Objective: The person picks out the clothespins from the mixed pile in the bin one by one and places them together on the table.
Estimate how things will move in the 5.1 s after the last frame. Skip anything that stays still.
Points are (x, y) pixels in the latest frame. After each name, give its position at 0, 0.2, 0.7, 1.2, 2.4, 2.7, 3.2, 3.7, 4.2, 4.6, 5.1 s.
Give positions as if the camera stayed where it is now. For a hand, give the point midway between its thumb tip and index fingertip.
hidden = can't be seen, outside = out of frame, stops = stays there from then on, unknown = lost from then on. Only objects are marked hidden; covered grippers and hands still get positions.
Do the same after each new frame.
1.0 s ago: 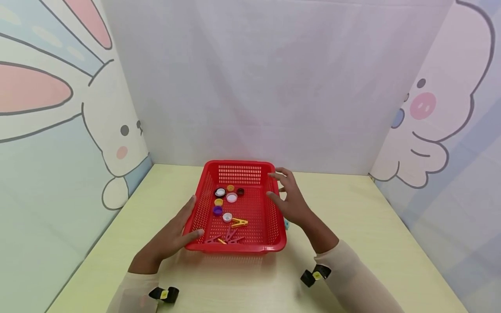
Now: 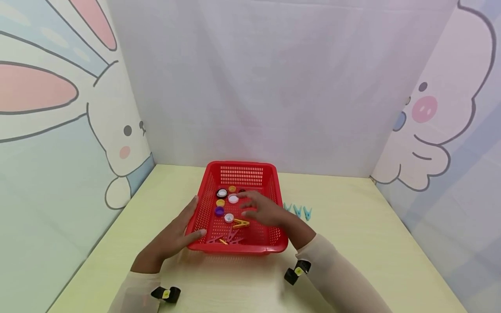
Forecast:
right hand: (237, 208) (236, 215) (237, 227) (238, 231) stops

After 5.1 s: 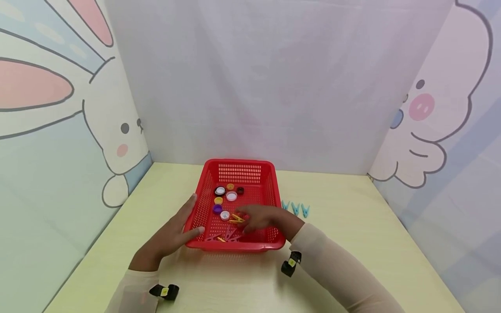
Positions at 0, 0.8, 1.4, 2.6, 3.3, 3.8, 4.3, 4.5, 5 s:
yellow clothespin: (237, 219) (238, 221) (240, 219) (239, 208) (247, 204) (254, 202) (264, 203) (269, 204) (280, 205)
right hand: (238, 229) (238, 229) (239, 227) (236, 217) (243, 212) (247, 206) (260, 208) (266, 208) (277, 207)

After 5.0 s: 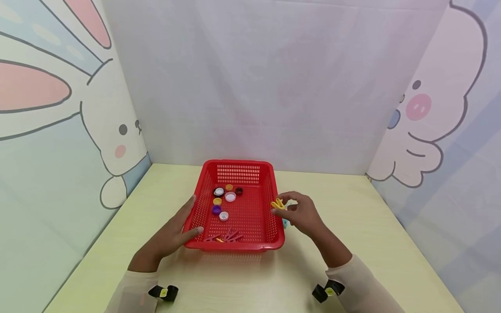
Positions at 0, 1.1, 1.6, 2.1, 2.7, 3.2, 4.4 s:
yellow clothespin: (279, 205) (297, 212) (296, 216) (296, 218) (297, 220) stops
right hand: (276, 207) (296, 215) (297, 220) (297, 222) (298, 221) (301, 224) (298, 227)

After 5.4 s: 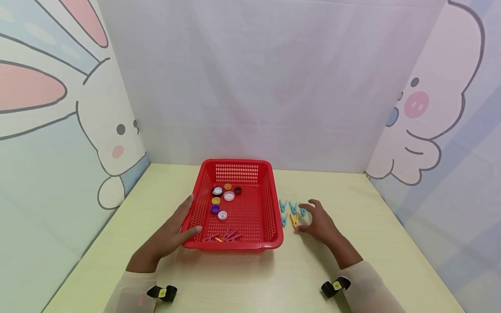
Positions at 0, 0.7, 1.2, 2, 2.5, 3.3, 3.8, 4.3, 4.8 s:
right hand: (298, 220) (297, 210) (290, 197) (247, 202) (224, 222) (221, 241) stops

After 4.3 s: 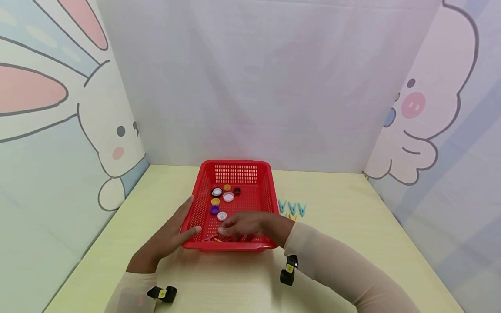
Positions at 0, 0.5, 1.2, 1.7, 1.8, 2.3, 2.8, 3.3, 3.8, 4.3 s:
yellow clothespin: (218, 240) (218, 240) (219, 239) (220, 240) (220, 239) (219, 234) (222, 229) (223, 228) (224, 228) (226, 219)
right hand: (218, 239) (218, 242) (219, 242) (217, 241) (218, 240) (220, 235) (222, 234) (223, 234) (224, 237) (226, 226)

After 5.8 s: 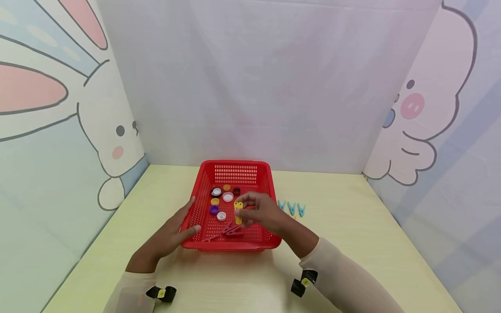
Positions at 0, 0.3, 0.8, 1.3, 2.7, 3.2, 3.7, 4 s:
yellow clothespin: (239, 212) (244, 211) (253, 210) (263, 209) (301, 213) (304, 215) (304, 219) (304, 219)
right hand: (234, 212) (238, 211) (248, 213) (260, 214) (300, 217) (303, 220) (302, 223) (303, 224)

